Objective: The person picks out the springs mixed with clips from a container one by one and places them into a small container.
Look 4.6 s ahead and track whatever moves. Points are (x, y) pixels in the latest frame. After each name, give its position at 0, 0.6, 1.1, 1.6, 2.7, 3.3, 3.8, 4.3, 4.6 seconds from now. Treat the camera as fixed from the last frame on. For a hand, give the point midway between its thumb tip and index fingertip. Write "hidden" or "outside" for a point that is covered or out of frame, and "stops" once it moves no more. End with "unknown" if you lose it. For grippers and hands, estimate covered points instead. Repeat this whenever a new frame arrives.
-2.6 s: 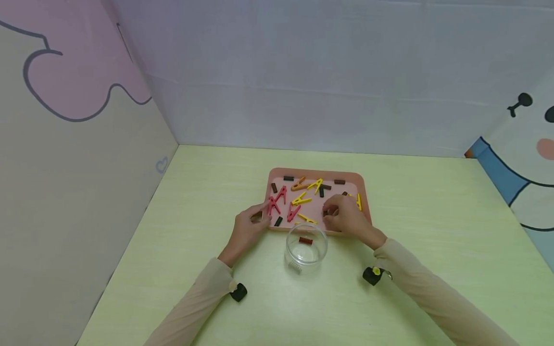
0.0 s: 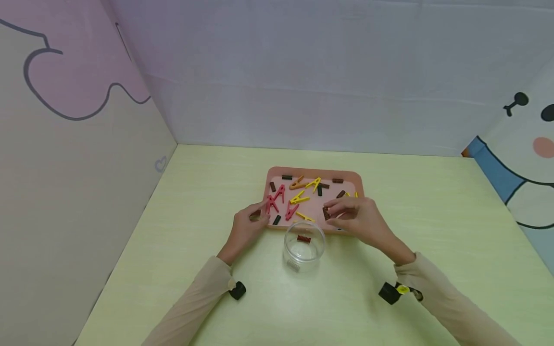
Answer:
brown spring: (326, 213) (323, 220) (320, 227) (317, 232) hidden hidden hidden hidden hidden
right hand: (325, 219) (322, 226) (320, 233) (317, 239) (313, 238) (316, 227) (315, 221) (313, 215) (313, 210)

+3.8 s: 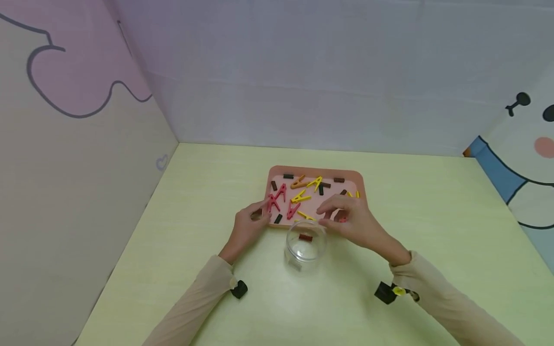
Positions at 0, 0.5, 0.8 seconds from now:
right hand: (317, 219) (315, 214) (314, 209)

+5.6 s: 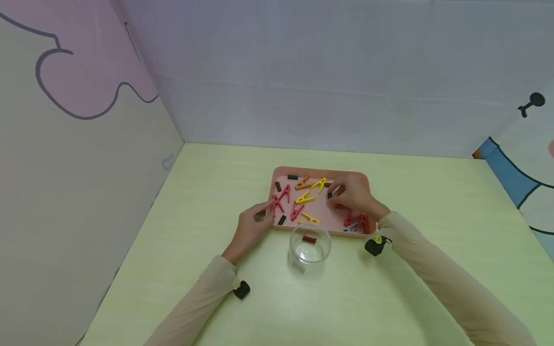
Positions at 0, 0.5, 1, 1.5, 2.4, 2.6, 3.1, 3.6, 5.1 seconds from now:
black spring: (330, 195) (332, 197) (335, 199) (335, 201) (334, 205) (334, 208) (333, 212) (327, 218) (309, 236)
right hand: (326, 198) (329, 199) (333, 201) (332, 202) (332, 208) (332, 211) (332, 216) (325, 222) (306, 240)

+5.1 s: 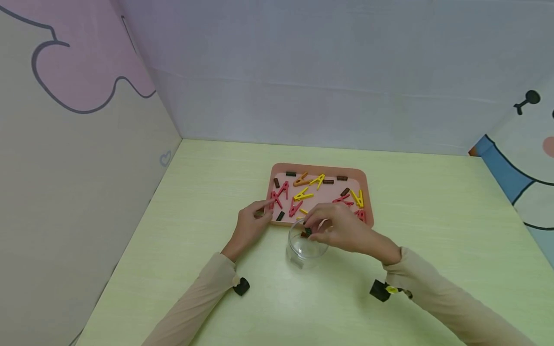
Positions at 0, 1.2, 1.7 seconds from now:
black spring: (308, 232) (319, 253) (319, 253)
right hand: (304, 235) (308, 219) (312, 209)

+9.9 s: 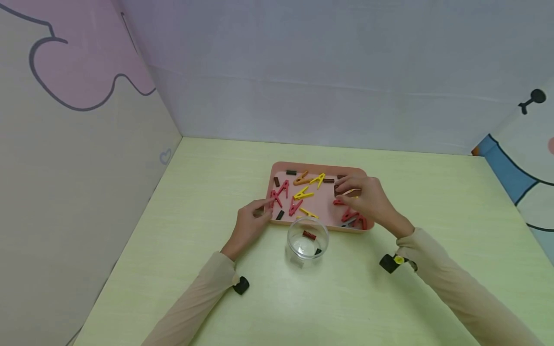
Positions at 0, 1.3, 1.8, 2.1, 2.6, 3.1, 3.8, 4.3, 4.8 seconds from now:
brown spring: (336, 191) (328, 198) (326, 203) (326, 203) (320, 207) (315, 213) (309, 222) (305, 231) (303, 233)
right hand: (336, 195) (328, 205) (326, 209) (325, 212) (320, 215) (315, 222) (309, 230) (305, 235) (300, 238)

